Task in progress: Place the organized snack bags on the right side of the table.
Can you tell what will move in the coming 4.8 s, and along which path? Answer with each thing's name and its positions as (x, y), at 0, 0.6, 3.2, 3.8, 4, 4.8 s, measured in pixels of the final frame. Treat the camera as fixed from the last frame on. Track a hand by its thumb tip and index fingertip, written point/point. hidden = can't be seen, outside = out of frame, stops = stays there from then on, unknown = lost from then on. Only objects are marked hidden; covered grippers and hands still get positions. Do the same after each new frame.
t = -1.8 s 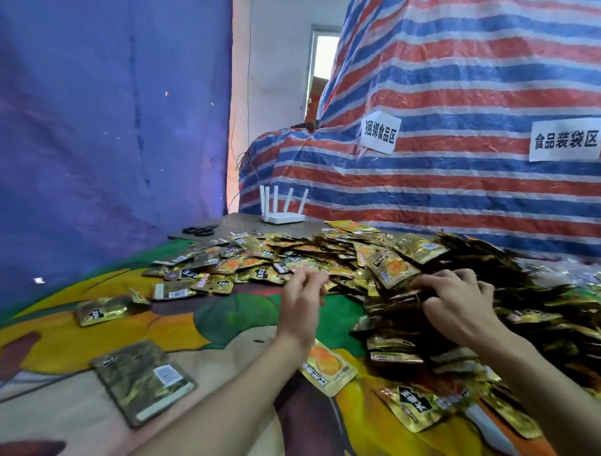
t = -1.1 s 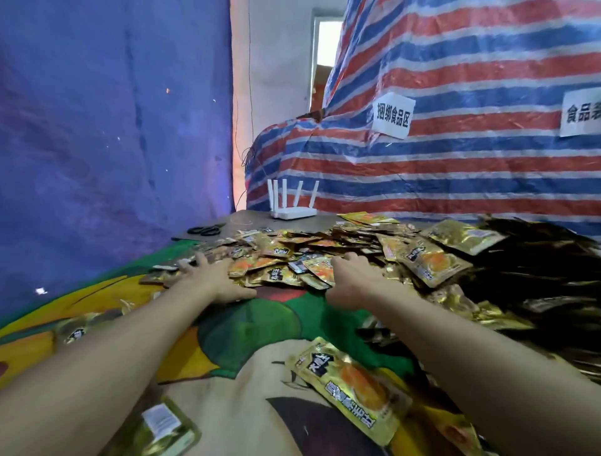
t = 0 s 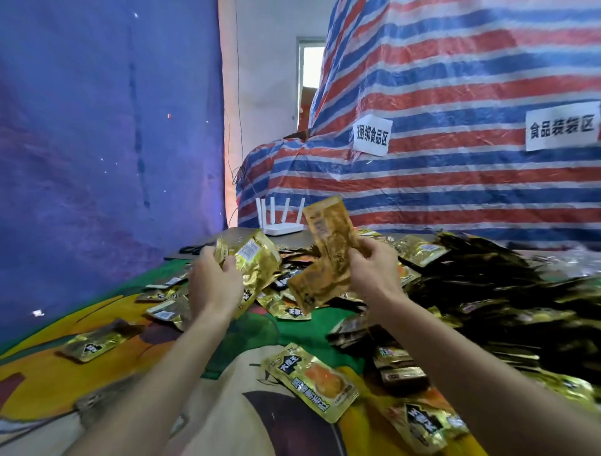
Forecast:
stack of gold snack bags: (326, 252) (309, 292) (319, 312) (324, 319) stops
left hand: (224, 253)/(224, 261) (280, 297)/(272, 295) (344, 322)/(328, 289) (348, 331)/(336, 310) (345, 331)/(344, 314) (342, 323)/(342, 308)
right hand: (352, 250)/(337, 245) (338, 287)/(338, 269) (364, 303)/(368, 283) outside outside outside

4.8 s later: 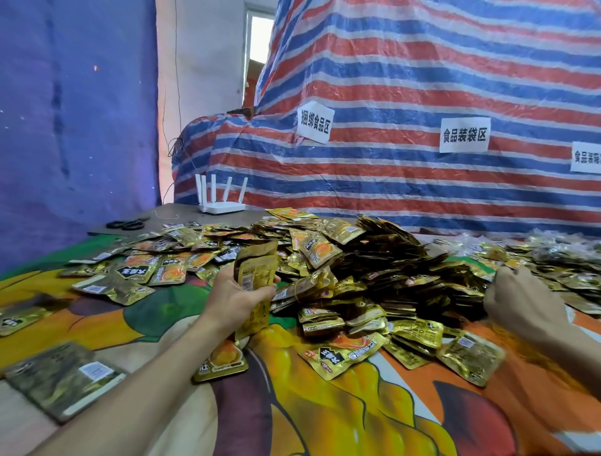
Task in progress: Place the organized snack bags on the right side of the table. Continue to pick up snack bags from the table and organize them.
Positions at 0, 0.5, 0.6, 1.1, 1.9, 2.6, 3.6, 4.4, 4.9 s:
stack of gold snack bags: (254, 287) (252, 286) (252, 287) (249, 293) (218, 266) (247, 273) hidden hidden hidden
thin yellow rubber band: hidden (282, 262) (277, 258) (288, 271) (266, 280) hidden hidden hidden hidden
left hand: (273, 290)/(275, 277) (276, 292)/(276, 270) (274, 293)/(274, 277) (261, 293)/(275, 279) (235, 250)/(238, 250) (258, 257)/(271, 262) (222, 269)/(219, 262) (185, 274)/(179, 254) (184, 271)/(193, 244)
right hand: (495, 286)/(503, 296) (285, 254)/(283, 265) (278, 253)/(274, 261) (316, 265)/(318, 273) (249, 297)/(261, 257) (252, 284)/(262, 273) (320, 265)/(320, 248) (195, 250)/(228, 246) (217, 247)/(233, 253)

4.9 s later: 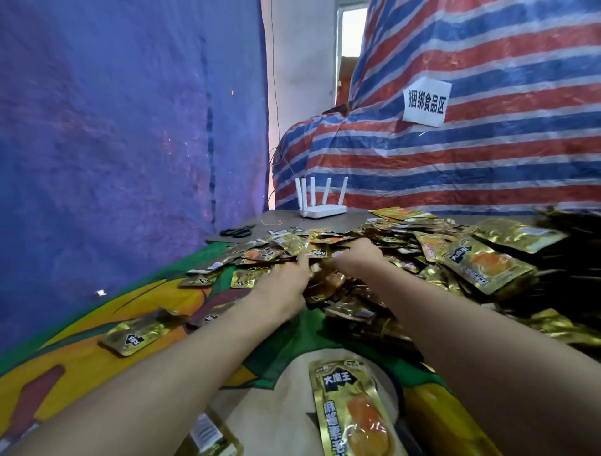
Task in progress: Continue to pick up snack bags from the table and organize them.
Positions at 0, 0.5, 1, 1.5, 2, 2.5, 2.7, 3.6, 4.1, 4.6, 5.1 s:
stack of gold snack bags: hidden (275, 241) (325, 249) (420, 292) (412, 318) (415, 320) (414, 320) (420, 320) (434, 332) (435, 334) (419, 328)
single gold snack bag: hidden hidden hidden (274, 312) (274, 312) (302, 259) (349, 275) hidden hidden hidden hidden
left hand: (295, 286)/(303, 253) (260, 257)/(259, 232) (298, 257)/(279, 236) (392, 316)/(397, 272) (342, 306)/(377, 298) (282, 259)/(279, 275) (319, 240)/(329, 262) (439, 340)/(424, 301) (463, 360)/(443, 306) (479, 367)/(445, 305) (455, 340)/(454, 318)
right hand: (329, 256)/(348, 264) (326, 277)/(339, 273) (361, 253)/(371, 226) (462, 263)/(432, 263) (399, 301)/(404, 282) (402, 301)/(411, 283) (404, 306)/(405, 287) (465, 275)/(430, 276) outside outside outside

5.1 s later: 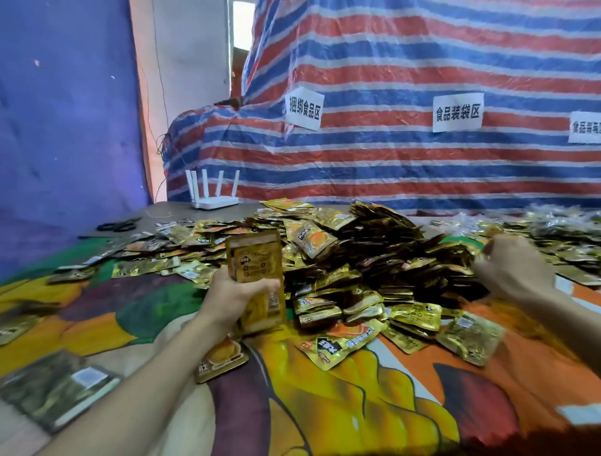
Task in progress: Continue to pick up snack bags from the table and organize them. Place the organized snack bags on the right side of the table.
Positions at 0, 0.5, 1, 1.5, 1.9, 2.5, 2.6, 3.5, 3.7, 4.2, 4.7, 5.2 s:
stack of gold snack bags: (256, 282) (247, 272) (244, 278) (231, 270) (216, 254) (238, 252) (238, 254) (250, 266) (276, 242) (274, 255) (282, 273) (281, 274)
thin yellow rubber band: hidden (268, 251) (293, 250) (282, 256) (261, 255) hidden hidden hidden hidden hidden hidden hidden
left hand: (278, 287)/(276, 273) (268, 275)/(271, 263) (260, 281)/(270, 273) (248, 259)/(256, 256) (220, 235)/(231, 235) (246, 241)/(255, 241) (247, 240)/(256, 241) (272, 263)/(275, 263) (282, 277)/(278, 262) (270, 268)/(263, 252) (275, 268)/(269, 264) (257, 244)/(258, 254)
right hand: (484, 258)/(489, 267) (268, 250)/(267, 254) (316, 247)/(317, 250) (276, 258)/(274, 230) (240, 272)/(255, 236) (236, 286)/(265, 228) (233, 287)/(265, 227) (261, 294)/(260, 279) (290, 256)/(289, 245) (295, 271)/(283, 247) (284, 278)/(283, 253) (281, 285)/(275, 249)

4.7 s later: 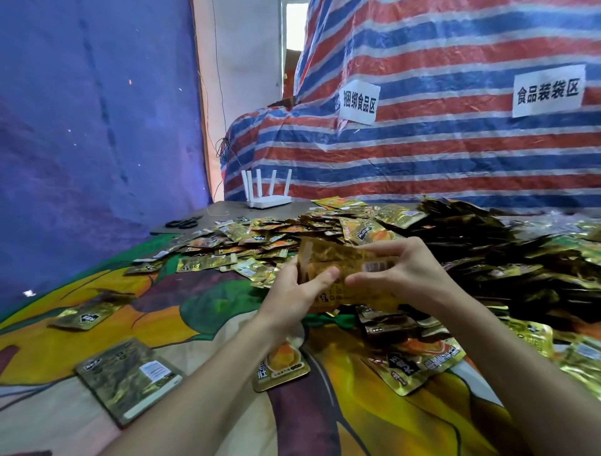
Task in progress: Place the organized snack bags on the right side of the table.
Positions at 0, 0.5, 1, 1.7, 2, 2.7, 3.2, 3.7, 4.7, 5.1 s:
stack of gold snack bags: (346, 275) (345, 276) (354, 244) hidden hidden hidden hidden hidden (398, 274) (398, 274)
stack of gold snack bags: hidden hidden hidden hidden hidden hidden (286, 232) (330, 231) (322, 277) (318, 289)
left hand: (338, 269)/(330, 265) (319, 242)/(319, 253) (312, 230)/(302, 241) (248, 264)/(256, 258) (225, 268)/(226, 242) (221, 254)/(222, 248) (213, 260)/(225, 250) (233, 233)/(236, 220) (341, 294)/(326, 259) (338, 298)/(340, 280)
right hand: (350, 281)/(347, 253) (345, 288)/(337, 248) (364, 256)/(359, 226) (317, 252)/(309, 236) (279, 248)/(266, 224) (269, 247)/(264, 246) (303, 217)/(289, 209) (354, 201)/(353, 186) (346, 230)/(318, 243) (333, 239)/(322, 243)

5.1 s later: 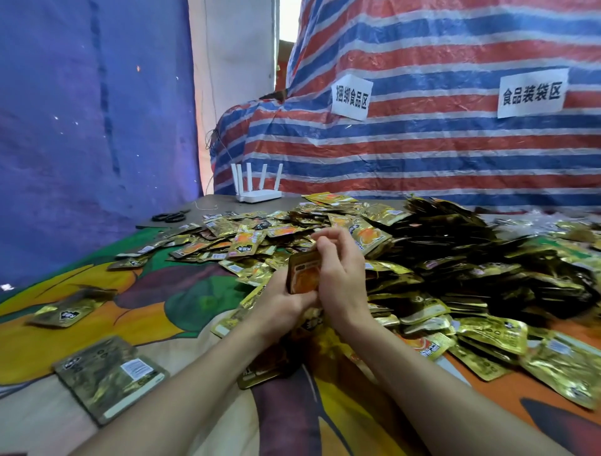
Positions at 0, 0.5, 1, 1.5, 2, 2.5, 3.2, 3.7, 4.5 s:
stack of gold snack bags: (305, 287) (319, 296) (315, 292) (304, 292) (288, 276) (277, 277) (284, 286) (278, 282) (254, 259)
thin yellow rubber band: hidden hidden hidden outside (310, 258) (308, 261) (305, 269) (327, 261) (289, 268)
left hand: (325, 296)/(327, 278) (339, 313)/(338, 293) (336, 313)/(334, 289) (328, 304)/(332, 284) (310, 275)/(322, 258) (297, 275)/(303, 261) (307, 286)/(319, 269) (300, 276)/(320, 254) (264, 241)/(280, 229)
right hand: (320, 237)/(309, 241) (430, 283)/(427, 285) outside/(574, 323) outside (316, 254)/(317, 259) (312, 256)/(309, 257) (308, 263)/(308, 267) (348, 249)/(343, 255) (280, 282)/(289, 246)

